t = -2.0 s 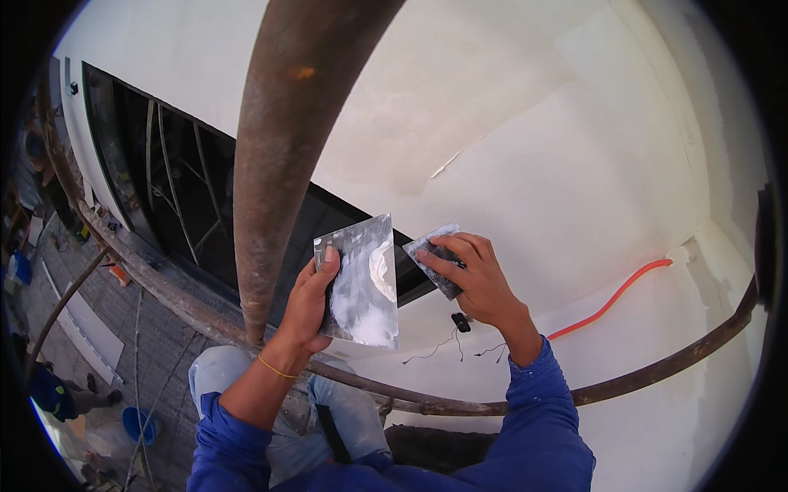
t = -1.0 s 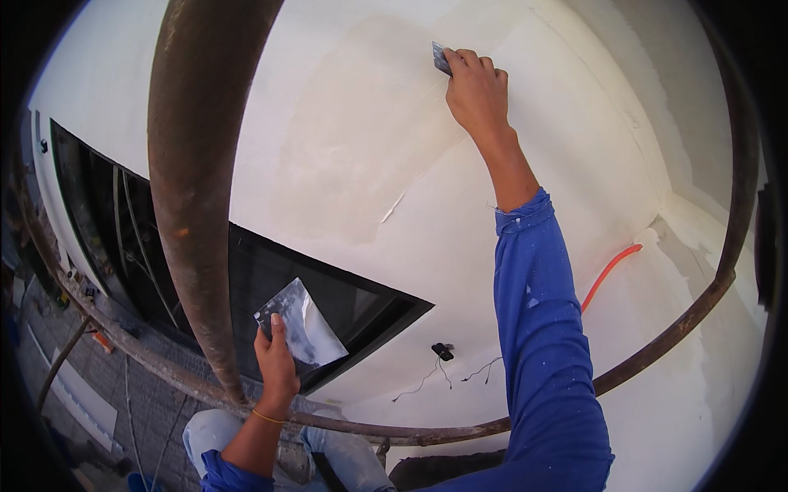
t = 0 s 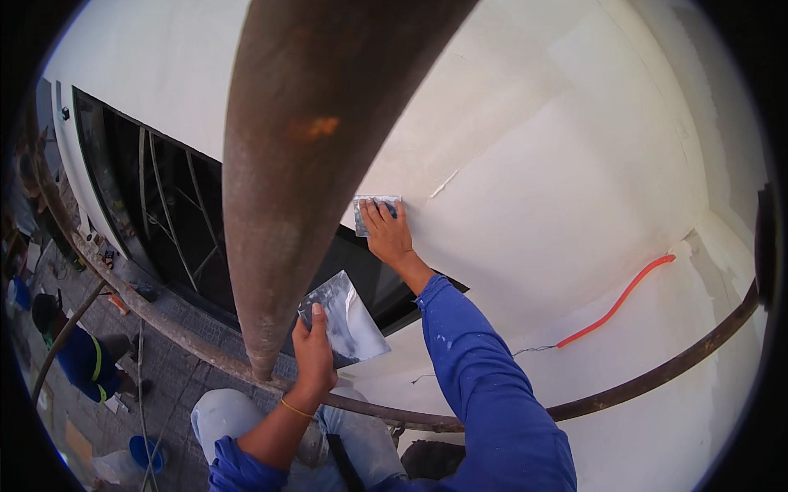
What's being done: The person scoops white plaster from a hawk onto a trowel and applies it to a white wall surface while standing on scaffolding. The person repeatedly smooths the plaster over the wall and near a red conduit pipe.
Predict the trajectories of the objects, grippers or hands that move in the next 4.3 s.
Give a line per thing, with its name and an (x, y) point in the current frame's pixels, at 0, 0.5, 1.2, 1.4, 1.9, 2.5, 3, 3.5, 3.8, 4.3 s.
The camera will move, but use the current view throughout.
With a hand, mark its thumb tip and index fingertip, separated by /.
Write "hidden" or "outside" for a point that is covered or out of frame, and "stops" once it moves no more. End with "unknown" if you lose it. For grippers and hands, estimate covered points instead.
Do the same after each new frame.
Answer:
large metal plaster plate (hawk): (343, 319) (346, 310) (348, 315) (347, 314) (342, 312) (351, 304) (388, 309) (388, 256) (360, 300) (345, 318)
small metal scraper (trowel): (378, 215) (403, 265) (489, 125) (502, 27) (391, 172) (414, 257) (479, 290) (473, 304) (562, 141) (558, 104)
left hand: (315, 305)/(326, 310) (318, 295)/(339, 293) (322, 293)/(340, 294) (322, 296)/(339, 298) (312, 295)/(331, 293) (322, 284)/(344, 285) (364, 274)/(376, 278) (361, 242)/(375, 243) (326, 284)/(337, 284) (315, 301)/(326, 304)
right hand: (373, 227)/(364, 202) (400, 284)/(390, 255) (502, 150)/(491, 108) (511, 49)/(506, 18) (380, 181)/(375, 156) (408, 275)/(398, 249) (496, 312)/(452, 299) (497, 318)/(447, 316) (572, 163)/(565, 130) (558, 125)/(560, 94)

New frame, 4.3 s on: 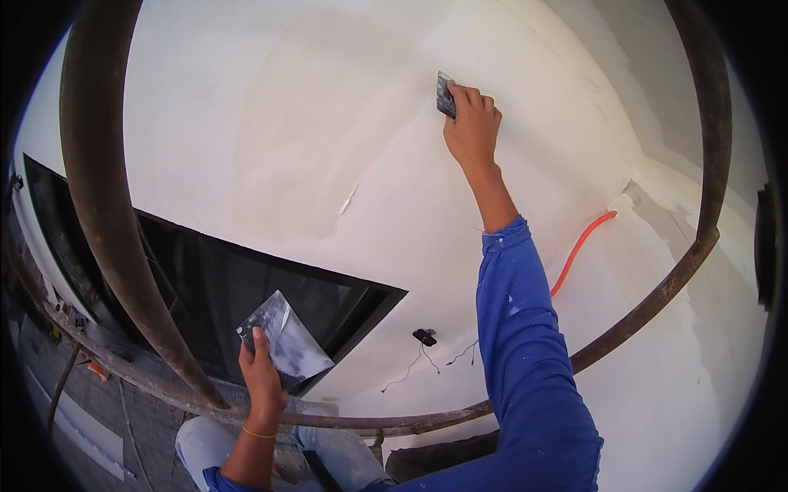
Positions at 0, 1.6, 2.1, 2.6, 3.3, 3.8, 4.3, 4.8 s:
large metal plaster plate (hawk): (284, 339) (291, 341) (287, 338) (283, 338) (282, 340) (280, 341) (279, 337) (311, 332)
small metal scraper (trowel): (449, 96) (424, 136) (364, 185) (344, 270) (407, 114) (335, 191) (326, 273) (385, 303)
left hand: (254, 328)/(266, 330) (264, 327)/(286, 321) (259, 325)/(281, 322) (256, 326)/(277, 323) (258, 326)/(282, 322) (255, 327)/(277, 323) (255, 322)/(278, 318) (286, 306)/(306, 309)
right hand: (453, 116)/(450, 86) (434, 168)/(418, 139) (362, 199)/(353, 173) (343, 280)/(331, 261) (422, 136)/(405, 106) (333, 205)/(322, 179) (334, 287)/(321, 266) (407, 317)/(363, 304)

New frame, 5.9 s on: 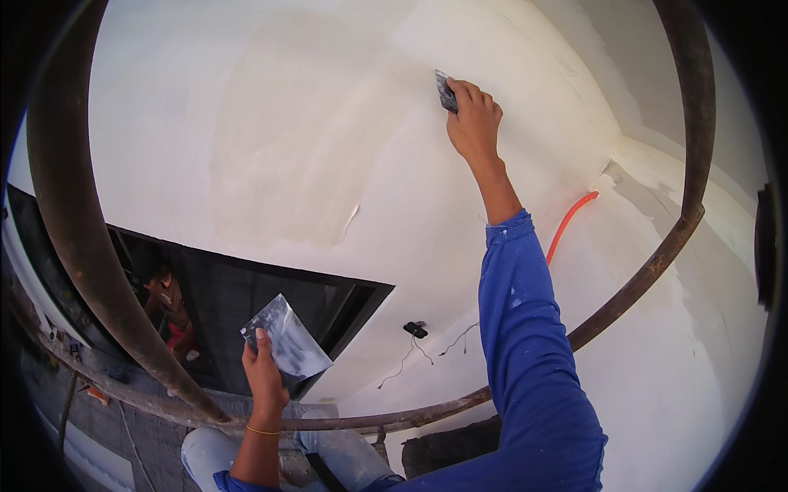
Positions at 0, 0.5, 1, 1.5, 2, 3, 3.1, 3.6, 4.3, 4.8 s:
large metal plaster plate (hawk): (286, 342) (286, 345) (295, 347) (281, 340) (282, 341) (303, 342) (303, 340) (280, 334) (282, 341) (282, 343)
small metal scraper (trowel): (448, 92) (375, 228) (344, 302) (408, 148) (374, 189) (361, 305) (360, 307) (449, 143) (416, 190) (397, 268)
left hand: (257, 329)/(269, 329) (258, 331)/(272, 333) (273, 332)/(291, 332) (255, 326)/(275, 321) (257, 327)/(277, 325) (275, 321)/(292, 325) (281, 323)/(294, 327) (250, 326)/(263, 327) (254, 329)/(267, 331) (258, 328)/(273, 329)
right hand: (455, 114)/(449, 83) (374, 241)/(362, 217) (359, 318)/(335, 301) (423, 170)/(411, 140) (373, 206)/(360, 177) (382, 322)/(337, 314) (382, 326)/(335, 321) (457, 166)/(447, 135) (414, 208)/(406, 176) (396, 280)/(383, 261)

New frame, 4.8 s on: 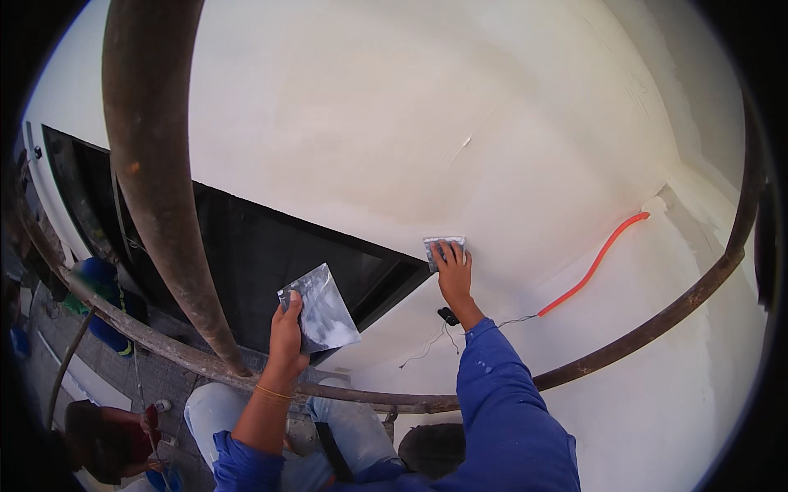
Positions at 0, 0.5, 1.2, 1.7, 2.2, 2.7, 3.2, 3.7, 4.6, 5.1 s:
large metal plaster plate (hawk): (319, 310) (340, 297) (320, 312) (322, 314) (321, 313) (364, 311) (414, 290) (344, 302) (323, 350) (345, 341)
small metal scraper (trowel): (445, 252) (398, 296) (544, 90) (487, 142) (426, 239) (421, 330) (473, 271) (553, 127) (463, 228) (400, 303)
left hand: (296, 292)/(312, 295) (311, 275)/(337, 276) (296, 294)/(316, 293) (299, 294)/(319, 297) (297, 295)/(318, 296) (345, 289)/(368, 290) (400, 255)/(403, 262) (319, 284)/(328, 283) (305, 336)/(312, 338) (326, 324)/(343, 326)
right hand: (441, 264)/(431, 243) (407, 297)/(388, 282) (549, 112)/(549, 85) (490, 161)/(484, 131) (426, 253)/(417, 228) (409, 343)/(396, 329) (492, 300)/(457, 278) (558, 151)/(553, 122) (463, 239)/(454, 217) (414, 321)/(395, 303)

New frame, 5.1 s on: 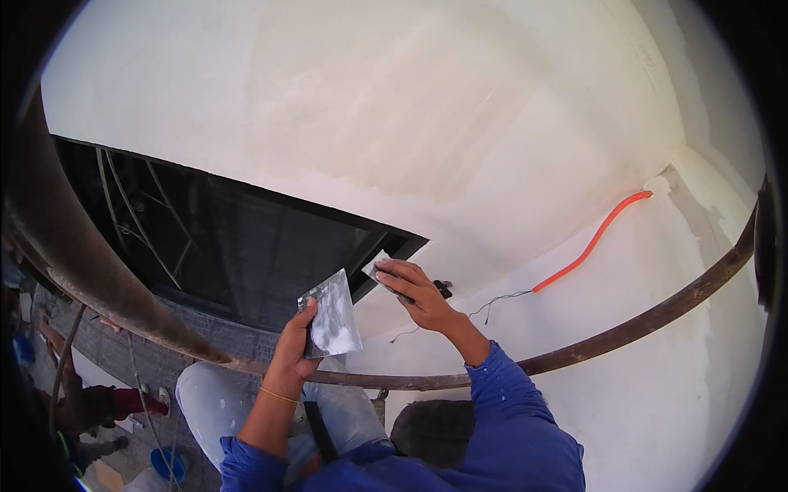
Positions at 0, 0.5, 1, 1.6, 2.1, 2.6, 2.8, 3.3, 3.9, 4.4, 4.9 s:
large metal plaster plate (hawk): (330, 316) (305, 316) (307, 322) (307, 317) (288, 337) (307, 377) (300, 380) (274, 361) (259, 336) (307, 331) outside
small metal scraper (trowel): (388, 276) (514, 125) (485, 145) (417, 234) (367, 328) (388, 345) (380, 340) (381, 334) (387, 334) (385, 332) (359, 345)
left hand: (310, 299)/(328, 301) (285, 297)/(304, 296) (287, 303)/(305, 303) (290, 301)/(310, 301) (273, 324)/(296, 323) (274, 373)/(291, 367) (276, 374)/(296, 371) (267, 353)/(289, 353) (252, 341)/(276, 343) (306, 296)/(329, 305) (309, 473)/(338, 481)
right hand: (403, 294)/(382, 276) (521, 150)/(518, 117) (483, 163)/(478, 131) (424, 253)/(409, 228) (385, 340)/(358, 321) (394, 352)/(383, 331) (386, 357)/(378, 329) (383, 356)/(382, 325) (383, 357)/(389, 325) (375, 355)/(381, 324) (343, 374)/(362, 336)

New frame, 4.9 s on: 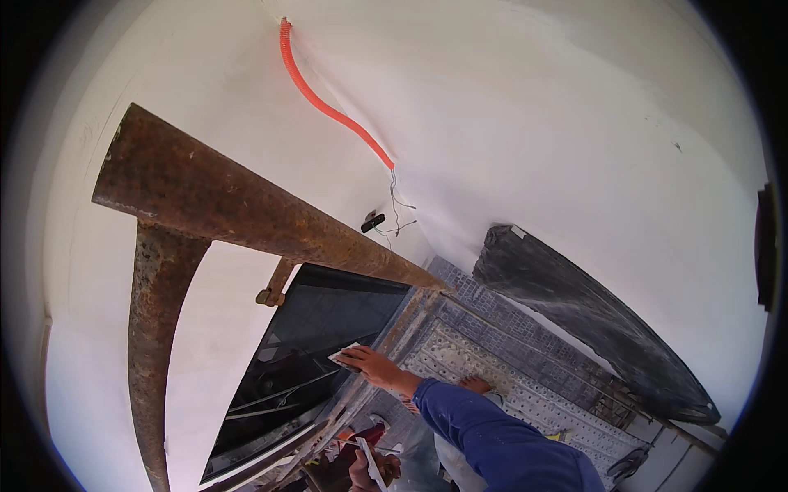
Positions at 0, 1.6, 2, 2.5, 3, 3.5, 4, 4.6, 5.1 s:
large metal plaster plate (hawk): (371, 462) (339, 433) (325, 402) (315, 412) hidden hidden hidden hidden hidden
small metal scraper (trowel): (348, 357) (355, 324) (316, 242) (359, 172) (373, 148) (376, 149) (350, 156) (341, 151) (301, 140)
left hand: (356, 450)/(374, 443) (321, 440)/(328, 429) (311, 402)/(315, 395) (321, 415)/(327, 416) (319, 413)/(321, 410) (319, 411)/(320, 408) (319, 410)/(320, 407) (322, 408)/(323, 404) (331, 405)/(340, 408)
right hand: (364, 372)/(340, 357) (363, 342)/(361, 327) (315, 254)/(319, 236) (357, 177)/(361, 162) (367, 159)/(376, 145) (369, 159)/(377, 146) (343, 167)/(349, 151) (340, 153)/(345, 138) (308, 157)/(302, 139)

